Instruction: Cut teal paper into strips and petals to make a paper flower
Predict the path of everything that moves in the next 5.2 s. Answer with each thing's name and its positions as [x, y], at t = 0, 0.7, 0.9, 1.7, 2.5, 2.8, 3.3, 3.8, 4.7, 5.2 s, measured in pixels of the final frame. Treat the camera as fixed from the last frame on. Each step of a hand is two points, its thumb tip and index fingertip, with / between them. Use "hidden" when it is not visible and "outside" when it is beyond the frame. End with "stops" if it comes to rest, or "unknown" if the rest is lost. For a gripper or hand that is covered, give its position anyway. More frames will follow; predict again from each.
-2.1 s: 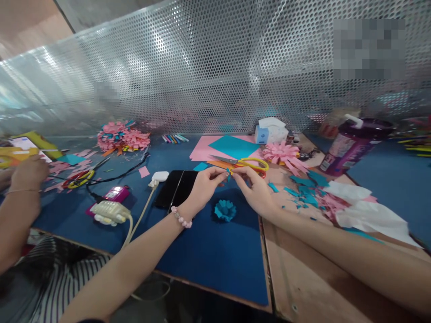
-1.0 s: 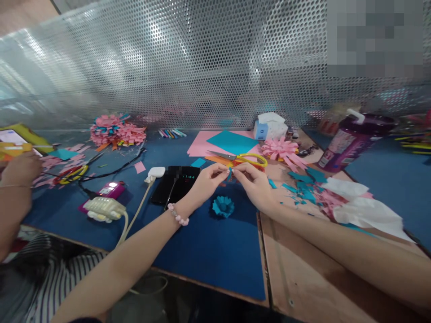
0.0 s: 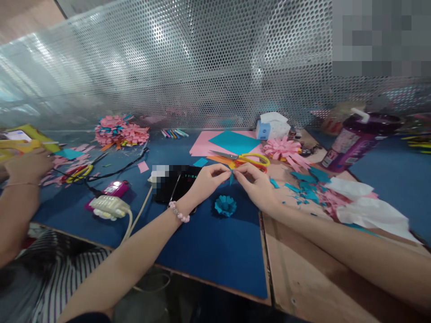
teal paper petal: [232, 176] [231, 178] [231, 178] [232, 171] [223, 169] [222, 170] [226, 170] stops

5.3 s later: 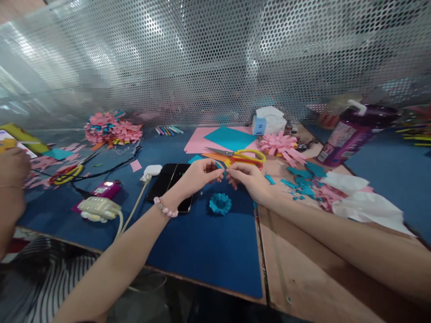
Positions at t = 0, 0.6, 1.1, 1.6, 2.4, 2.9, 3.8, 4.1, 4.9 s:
teal paper petal: [220, 165] [222, 166] [222, 168] [221, 167] [221, 169] [221, 169] [220, 169] [221, 169] [228, 172]

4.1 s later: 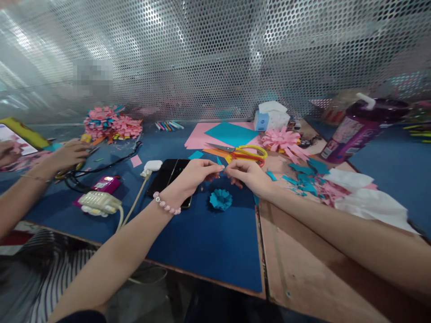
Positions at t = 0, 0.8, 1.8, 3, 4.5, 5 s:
left hand: [225, 169]/[220, 174] [225, 172]/[231, 170] [225, 167]/[225, 166] [227, 167]/[228, 168] stops

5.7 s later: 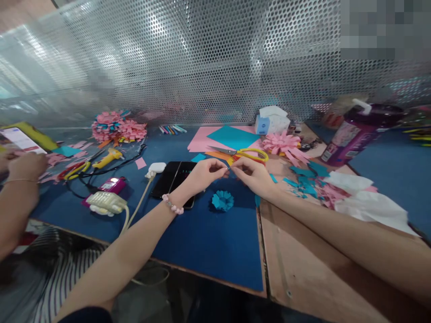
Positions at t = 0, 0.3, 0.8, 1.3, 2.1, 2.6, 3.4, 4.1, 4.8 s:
teal paper petal: [229, 167] [229, 169] [229, 168] [228, 166] [229, 171] [227, 163] [228, 180] [223, 180] [222, 180]
left hand: [228, 171]/[227, 171] [227, 171]/[227, 173] [227, 168]/[228, 172] [227, 167]/[227, 170] [228, 170]/[229, 173] [225, 166]/[224, 165] [227, 180]/[228, 180] [223, 178]/[221, 181] [224, 175]/[223, 176]
right hand: [233, 169]/[231, 171] [232, 169]/[231, 170] [232, 167]/[234, 170] [232, 167]/[229, 166] [231, 168]/[232, 172] [232, 159]/[235, 167] [232, 177]/[232, 179] [256, 164]/[251, 167] [261, 201]/[254, 191]

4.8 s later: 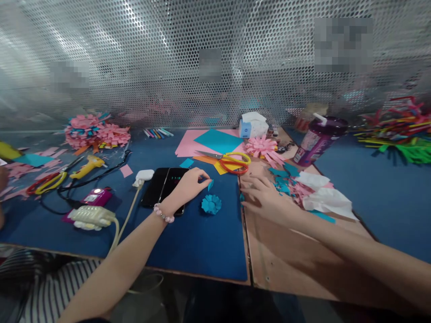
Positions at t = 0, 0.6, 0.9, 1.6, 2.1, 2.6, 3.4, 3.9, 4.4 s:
teal paper petal: [242, 197] [242, 192] [223, 175] [209, 171] [207, 181] stops
left hand: [212, 180]/[211, 181] [212, 177]/[213, 179] [219, 179]/[219, 178] [207, 168]/[207, 167] [206, 177]/[206, 176] [204, 175]/[205, 173] [202, 179]/[201, 174] [190, 167]/[190, 163] [192, 166]/[186, 163]
right hand: [245, 202]/[240, 193] [242, 186]/[246, 188] [226, 171]/[229, 172] [213, 177]/[214, 179] [243, 197]/[240, 198] [267, 224]/[250, 212] [225, 244]/[215, 242] stops

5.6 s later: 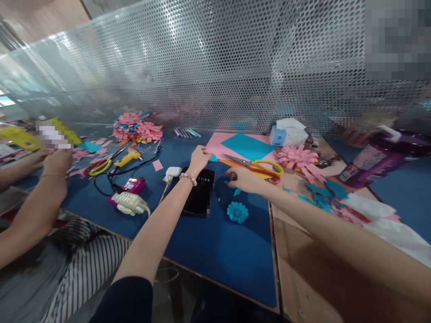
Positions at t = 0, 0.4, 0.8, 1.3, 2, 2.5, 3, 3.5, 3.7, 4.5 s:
teal paper petal: [232, 178] [230, 170] [228, 168] [224, 166] [214, 168] stops
small teal paper square: [213, 158] [212, 156] [212, 156] [213, 157] [213, 159] [211, 158] [211, 157] [212, 152] [217, 155] [227, 165]
left hand: [213, 154]/[208, 150] [233, 163]/[231, 165] [231, 165]/[230, 165] [224, 161]/[222, 162] [211, 162]/[209, 161] [209, 164]/[211, 164] [209, 163]/[210, 164] [210, 152]/[212, 152] [216, 154]/[216, 155] [225, 163]/[224, 163]
right hand: [229, 184]/[225, 176] [228, 166]/[228, 167] [229, 166]/[229, 165] [234, 169]/[230, 169] [237, 178]/[232, 179] [211, 161]/[211, 157] [212, 158]/[209, 155] [211, 153]/[211, 154] [213, 157]/[215, 156] [224, 167]/[224, 165]

